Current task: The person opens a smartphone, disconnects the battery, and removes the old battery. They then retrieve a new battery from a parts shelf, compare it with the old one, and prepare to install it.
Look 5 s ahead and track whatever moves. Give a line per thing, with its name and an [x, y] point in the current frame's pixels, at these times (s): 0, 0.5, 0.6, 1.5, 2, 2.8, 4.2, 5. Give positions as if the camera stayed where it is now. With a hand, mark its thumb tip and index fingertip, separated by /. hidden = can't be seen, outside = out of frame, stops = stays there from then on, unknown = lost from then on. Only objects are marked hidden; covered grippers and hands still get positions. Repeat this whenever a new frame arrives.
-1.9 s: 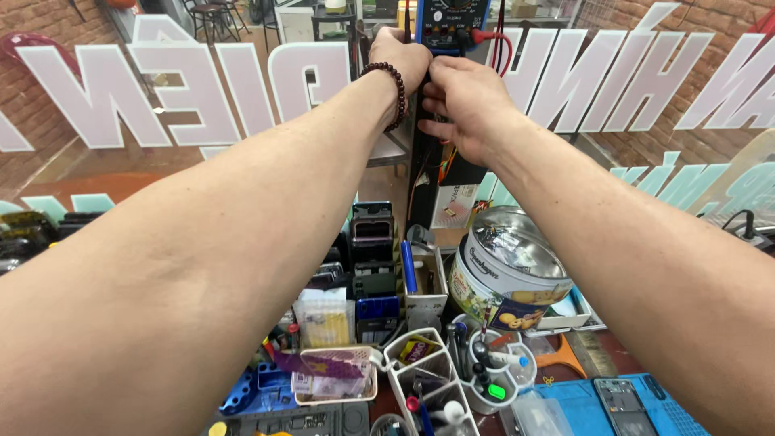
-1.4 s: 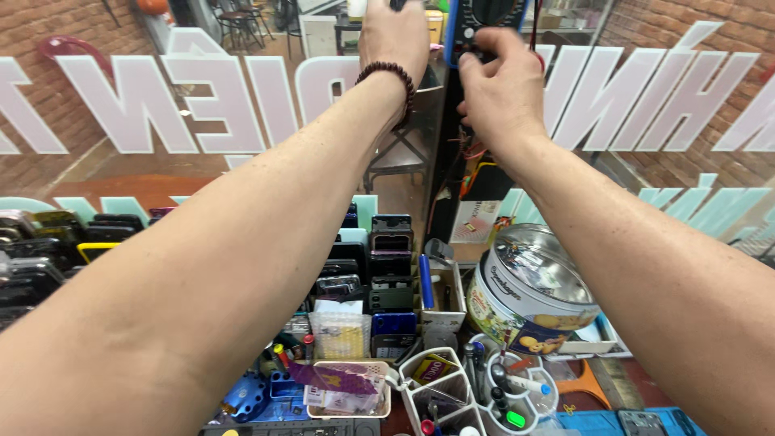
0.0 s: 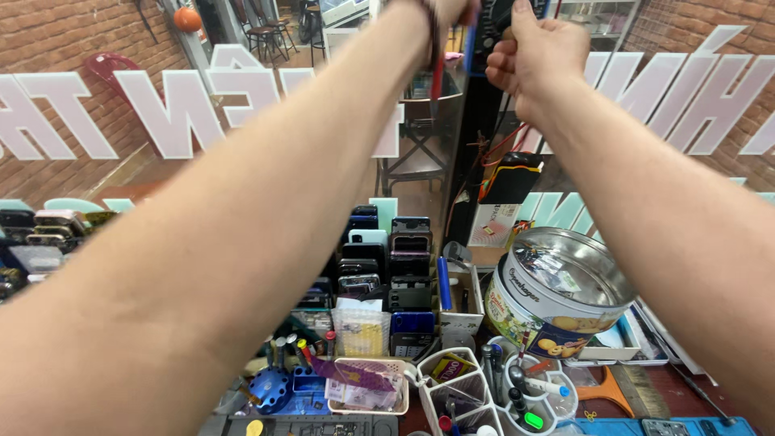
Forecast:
red multimeter probe: [438, 73] [412, 250] [378, 303] outside outside [206, 433] outside outside
black multimeter probe: hidden [437, 222] [404, 260] [269, 399] outside [337, 431] outside outside
left hand: outside [471, 172]/[479, 185] [429, 218]/[443, 230] [268, 405]/[268, 408] outside [231, 435]/[228, 422] outside outside
right hand: outside/[513, 32] [488, 181]/[479, 181] [440, 216]/[431, 219] [268, 346]/[277, 361] outside outside/[316, 429] outside outside

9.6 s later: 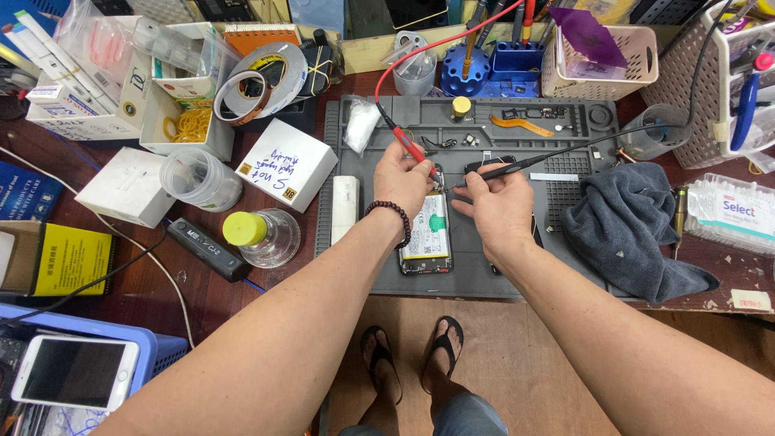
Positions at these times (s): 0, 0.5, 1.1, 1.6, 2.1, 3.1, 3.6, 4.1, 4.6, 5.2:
red multimeter probe: [409, 145] [411, 146] [411, 147] [411, 147] [410, 147] [420, 137] [424, 135] [413, 135] stops
left hand: [428, 163]/[422, 152] [429, 165]/[423, 151] [429, 166]/[423, 152] [428, 166]/[422, 152] [429, 166]/[423, 153] [435, 157]/[434, 148] [437, 157]/[437, 146] [425, 155]/[425, 144] stops

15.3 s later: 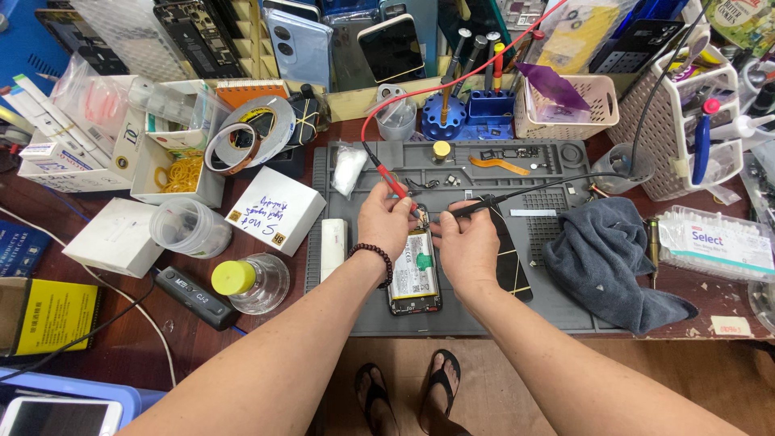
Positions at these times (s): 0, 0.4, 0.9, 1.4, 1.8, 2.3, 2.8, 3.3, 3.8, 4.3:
red multimeter probe: [392, 183] [393, 183] [409, 142] [462, 134] [467, 145] [497, 110] [525, 150] [498, 160] [501, 145] [501, 145]
black multimeter probe: [475, 207] [474, 207] [481, 173] [481, 120] [486, 137] [513, 110] [537, 138] [509, 147] hidden hidden
opened smartphone with exposed battery: [413, 265] [413, 265] [413, 265] [413, 265] [413, 265] [413, 265] [413, 265] [411, 253] [409, 189] [332, 156]
left hand: [408, 200]/[406, 188] [408, 201]/[406, 189] [421, 170]/[420, 158] [450, 173]/[454, 151] [460, 163]/[466, 172] [482, 139]/[484, 148] [407, 208]/[388, 213] [420, 266]/[366, 240] [383, 189]/[383, 185] [357, 145]/[351, 146]
right hand: [443, 216]/[449, 211] [443, 217]/[449, 211] [450, 186]/[456, 178] [458, 141]/[455, 161] [470, 146]/[455, 153] [489, 132]/[478, 128] [516, 155]/[516, 154] [490, 173]/[512, 190] [428, 192]/[427, 189] [387, 152]/[396, 144]

